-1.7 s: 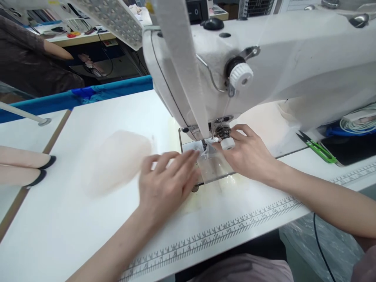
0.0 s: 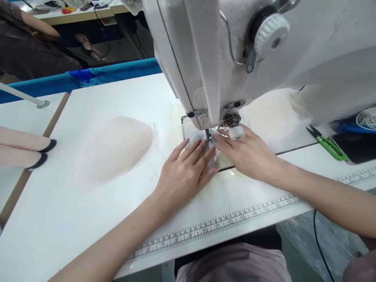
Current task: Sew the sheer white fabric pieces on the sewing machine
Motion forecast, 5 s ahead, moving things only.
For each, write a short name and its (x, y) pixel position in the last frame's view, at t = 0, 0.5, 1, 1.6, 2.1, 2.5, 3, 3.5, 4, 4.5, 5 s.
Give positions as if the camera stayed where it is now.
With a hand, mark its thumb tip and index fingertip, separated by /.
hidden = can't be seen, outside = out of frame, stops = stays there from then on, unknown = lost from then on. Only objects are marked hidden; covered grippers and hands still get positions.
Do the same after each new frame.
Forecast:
sheer white fabric piece: (210, 146) (208, 147) (206, 148) (208, 148) (208, 147) (209, 147) (208, 145) (207, 143) (206, 139) (193, 158) (113, 202)
left hand: (216, 169)/(215, 149) (218, 170)/(216, 149) (208, 164)/(213, 155) (209, 170)/(214, 156) (207, 167)/(213, 154) (208, 165)/(213, 152) (208, 169)/(213, 156) (209, 163)/(211, 147) (207, 154)/(206, 138) (181, 165)/(180, 180) (76, 194)/(83, 202)
right hand: (229, 146)/(218, 146) (228, 145)/(217, 143) (221, 148)/(213, 150) (225, 160)/(214, 154) (228, 157)/(215, 153) (230, 151)/(214, 150) (230, 149)/(218, 154) (226, 145)/(214, 145) (230, 142)/(215, 141) (210, 174)/(193, 149) (116, 171)/(130, 180)

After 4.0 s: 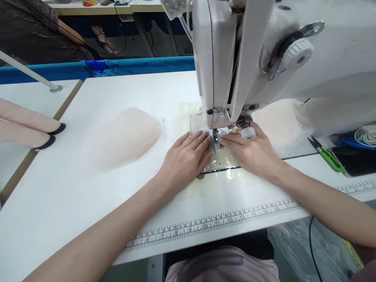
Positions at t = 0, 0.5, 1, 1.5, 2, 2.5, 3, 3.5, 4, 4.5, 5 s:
sheer white fabric piece: (213, 138) (200, 154) (124, 185) (129, 141) (125, 142) (126, 138) stops
sheer white fabric piece: hidden hidden hidden hidden hidden hidden (272, 120) (268, 119) (273, 119) (310, 233) (240, 233)
left hand: (212, 152)/(213, 137) (189, 159)/(186, 173) (90, 175)/(93, 184) (115, 114)/(120, 117) (94, 125)/(103, 115) (188, 184)/(194, 178) (261, 177)/(261, 173) (267, 151)/(268, 142) (269, 149)/(266, 146) (268, 156)/(274, 141) (237, 203)/(230, 200)
right hand: (235, 143)/(221, 141) (215, 171)/(202, 145) (134, 156)/(145, 166) (148, 114)/(155, 123) (163, 124)/(156, 122) (294, 145)/(277, 141) (280, 129)/(273, 132) (281, 125)/(276, 122) (282, 122)/(279, 125) (277, 214)/(283, 215) (215, 197)/(253, 193)

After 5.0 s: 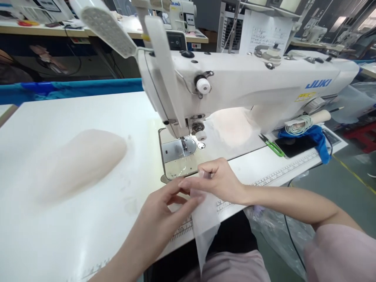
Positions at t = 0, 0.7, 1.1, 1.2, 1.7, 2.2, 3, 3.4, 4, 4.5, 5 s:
sheer white fabric piece: (204, 219) (180, 207) (187, 190) (190, 189) (189, 187) (184, 186) (183, 188) (184, 188) (184, 188) (184, 172) (189, 171)
left hand: (202, 196)/(198, 197) (175, 186)/(179, 188) (184, 162)/(179, 176) (185, 161)/(181, 173) (185, 173)/(182, 176) (179, 172)/(182, 175) (177, 170)/(182, 172) (178, 171)/(182, 170) (180, 172)/(178, 177) (182, 172)/(179, 161) (191, 181)/(192, 171)
right hand: (177, 192)/(214, 185) (176, 178)/(192, 183) (189, 179)/(191, 179) (190, 178)/(190, 174) (186, 173)/(193, 173) (187, 172)/(186, 171) (187, 170)/(183, 169) (188, 170)/(184, 168) (187, 171)/(184, 174) (189, 163)/(190, 168) (191, 161)/(183, 156)

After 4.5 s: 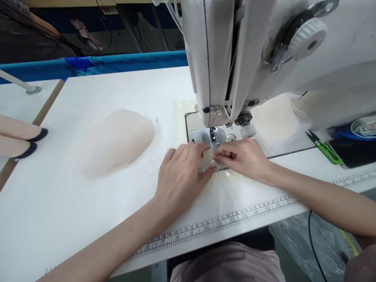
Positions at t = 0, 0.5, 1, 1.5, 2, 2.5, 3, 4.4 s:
sheer white fabric piece: (211, 164) (218, 165) (219, 161) (217, 155) (217, 153) (217, 151) (218, 154) (220, 159)
left hand: (210, 164)/(208, 152) (220, 178)/(222, 165) (217, 168)/(221, 154) (216, 164)/(219, 149) (215, 163)/(221, 148) (215, 161)/(219, 146) (217, 173)/(219, 163) (219, 164)/(214, 171)
right hand: (218, 155)/(217, 160) (220, 153)/(211, 146) (229, 154)/(220, 147) (230, 148)/(221, 140) (230, 147)/(221, 139) (230, 146)/(221, 138) (232, 152)/(228, 150) (229, 157)/(227, 162)

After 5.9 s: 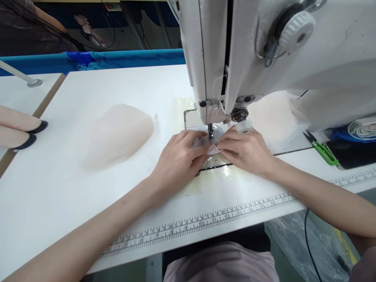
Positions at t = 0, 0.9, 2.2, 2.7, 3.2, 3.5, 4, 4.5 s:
sheer white fabric piece: (213, 146) (212, 143) stops
left hand: (208, 153)/(213, 150) (207, 156)/(214, 150) (205, 150)/(213, 142) (204, 149)/(211, 140) (200, 148)/(202, 146) (200, 151)/(210, 143) (211, 162)/(216, 145) (212, 160)/(215, 144)
right hand: (220, 147)/(218, 151) (223, 143)/(218, 148) (220, 145)/(216, 140) (219, 145)/(216, 137) (233, 140)/(223, 149) (222, 149)/(215, 147) (222, 145)/(217, 139) (223, 145)/(217, 137)

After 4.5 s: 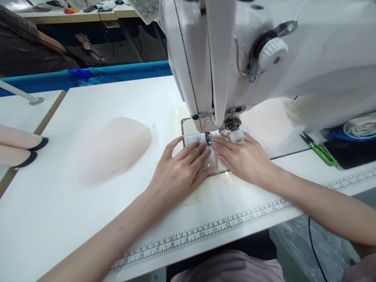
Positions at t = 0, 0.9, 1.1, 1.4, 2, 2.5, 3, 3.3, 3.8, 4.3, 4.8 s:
left hand: (211, 168)/(213, 151) (206, 170)/(211, 163) (205, 172)/(217, 160) (205, 174)/(215, 163) (205, 167)/(214, 156) (204, 167)/(212, 157) (206, 166)/(210, 153) (208, 165)/(210, 150) (207, 161)/(210, 146) (204, 157)/(202, 141) (203, 169)/(201, 160)
right hand: (220, 152)/(214, 144) (221, 175)/(216, 159) (224, 160)/(220, 166) (223, 164)/(223, 172) (222, 157)/(219, 161) (222, 156)/(218, 159) (223, 151)/(216, 153) (225, 150)/(214, 150) (224, 148)/(212, 148) (231, 144)/(215, 145) (225, 151)/(218, 150)

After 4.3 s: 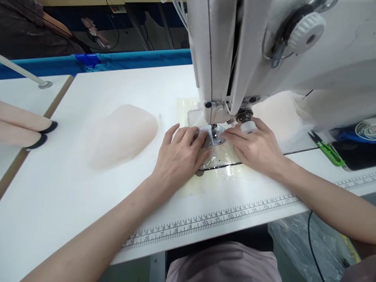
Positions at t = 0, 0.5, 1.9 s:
sheer white fabric piece: (211, 136) (213, 145) (209, 164)
left hand: (210, 149)/(209, 134) (209, 161)/(207, 152) (203, 159)/(210, 161)
right hand: (238, 138)/(221, 138) (232, 144)/(224, 143) (217, 162)/(218, 160)

